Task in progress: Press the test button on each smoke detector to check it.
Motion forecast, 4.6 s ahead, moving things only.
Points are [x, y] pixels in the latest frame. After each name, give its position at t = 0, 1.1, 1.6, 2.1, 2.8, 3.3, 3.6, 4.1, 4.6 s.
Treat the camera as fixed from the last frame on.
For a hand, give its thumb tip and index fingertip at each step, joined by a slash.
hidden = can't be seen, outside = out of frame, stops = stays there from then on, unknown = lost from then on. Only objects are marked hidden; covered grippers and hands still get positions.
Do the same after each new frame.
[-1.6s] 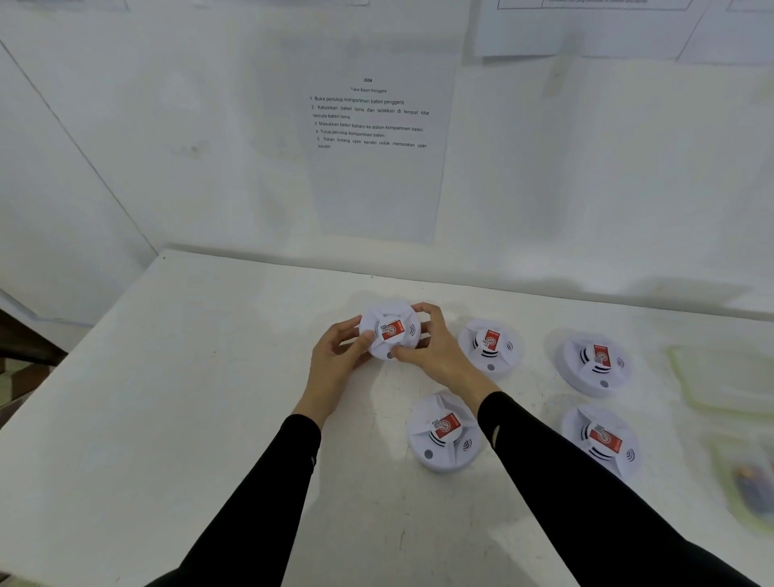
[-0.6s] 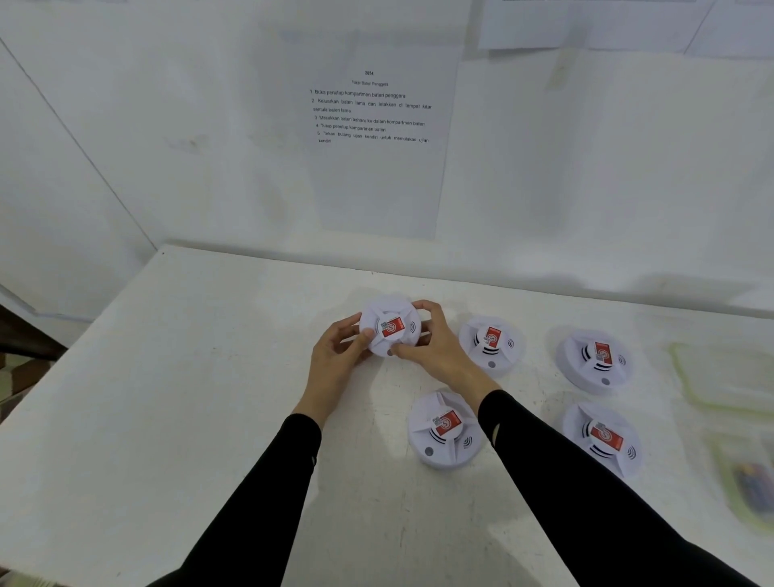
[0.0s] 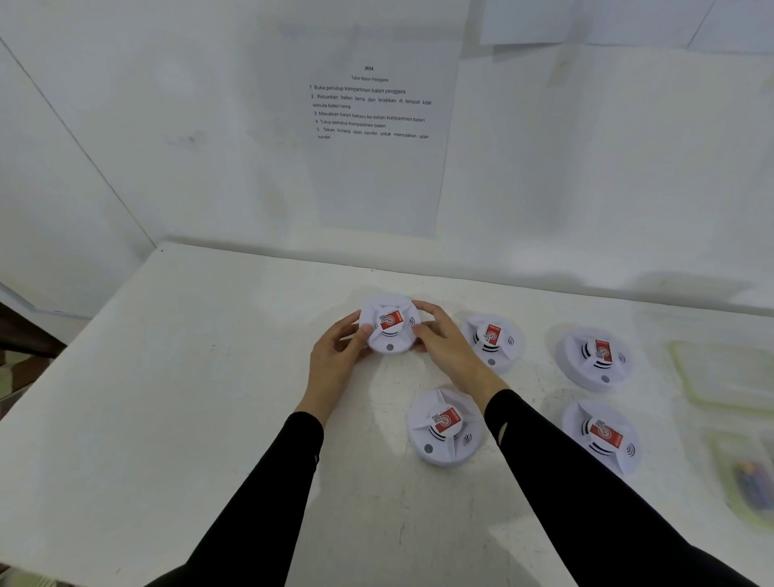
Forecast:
left hand: [371, 326]/[367, 312] [369, 325]/[365, 311] [368, 325]/[365, 310] [364, 326]/[360, 314] [387, 384]/[393, 371] [432, 413]/[427, 404] [432, 420]/[428, 392] [429, 429]/[425, 394] [427, 427]/[424, 394]
right hand: [416, 324]/[409, 305] [416, 322]/[410, 302] [414, 324]/[411, 305] [415, 328]/[411, 322] [477, 406]/[469, 385] [444, 462]/[474, 393] [458, 465]/[479, 405] stops

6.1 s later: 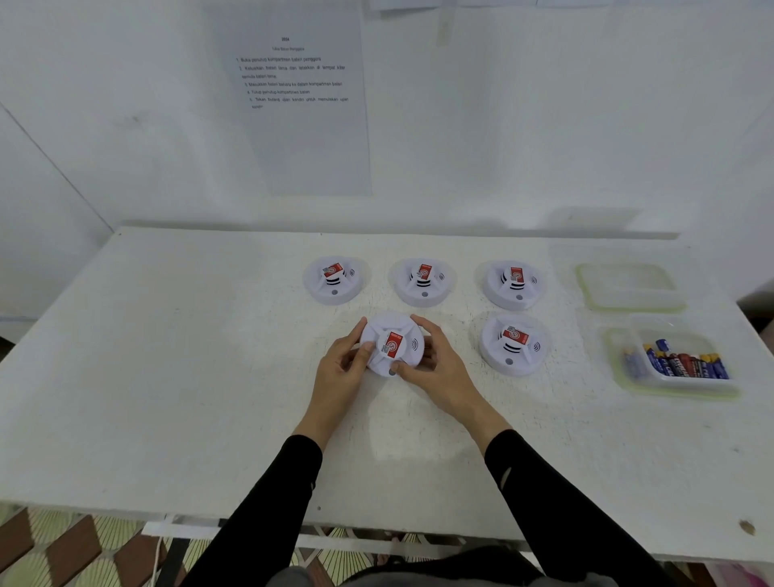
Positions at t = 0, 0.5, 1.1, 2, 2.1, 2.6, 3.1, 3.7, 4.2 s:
white smoke detector with red label: [393, 344] [393, 344] [394, 345] [394, 345] [394, 345] [384, 342] [371, 345] stops
left hand: [369, 345]/[364, 320] [369, 345]/[364, 321] [370, 346]/[365, 321] [371, 345]/[366, 322] [370, 345]/[366, 322] [352, 341]/[350, 327] [337, 338]/[335, 328] [500, 328]/[501, 327] [487, 335]/[483, 324]
right hand: [391, 367]/[408, 320] [392, 367]/[409, 320] [416, 345]/[413, 316] [418, 342]/[413, 316] [418, 343]/[413, 317] [408, 341]/[409, 334] [409, 338]/[407, 326] [515, 365]/[520, 347] [512, 363]/[526, 331]

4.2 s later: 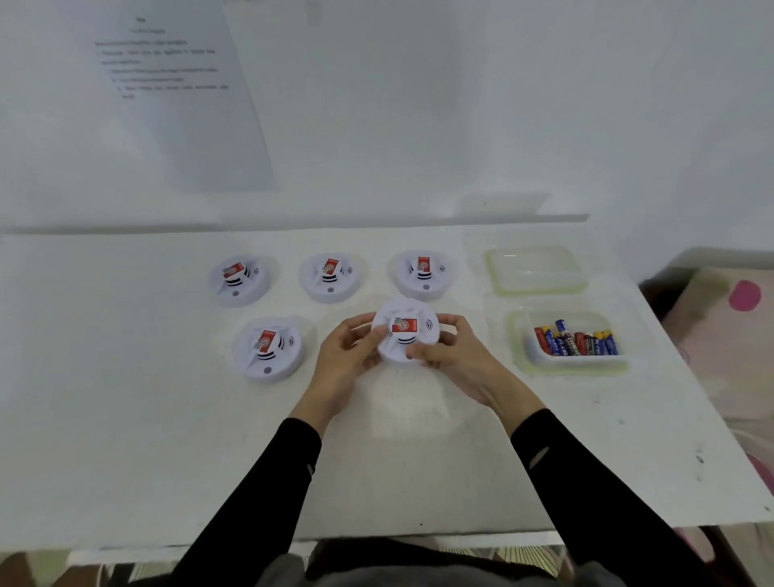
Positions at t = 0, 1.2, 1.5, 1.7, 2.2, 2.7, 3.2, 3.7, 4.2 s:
white smoke detector with red label: [405, 329] [403, 334] [400, 333] [397, 331] [396, 337] [397, 340] [397, 340] [386, 338] [384, 342]
left hand: [382, 328]/[382, 318] [378, 334]/[378, 320] [376, 332]/[375, 319] [373, 331]/[372, 317] [369, 339]/[369, 322] [369, 342]/[370, 325] [369, 343]/[370, 325] [360, 338]/[352, 321] [357, 340]/[351, 323]
right hand: [405, 356]/[426, 322] [403, 358]/[423, 320] [403, 350]/[419, 321] [420, 326]/[417, 318] [420, 333]/[415, 323] [421, 336]/[416, 325] [419, 338]/[415, 327] [412, 334]/[413, 317] [411, 333]/[411, 324]

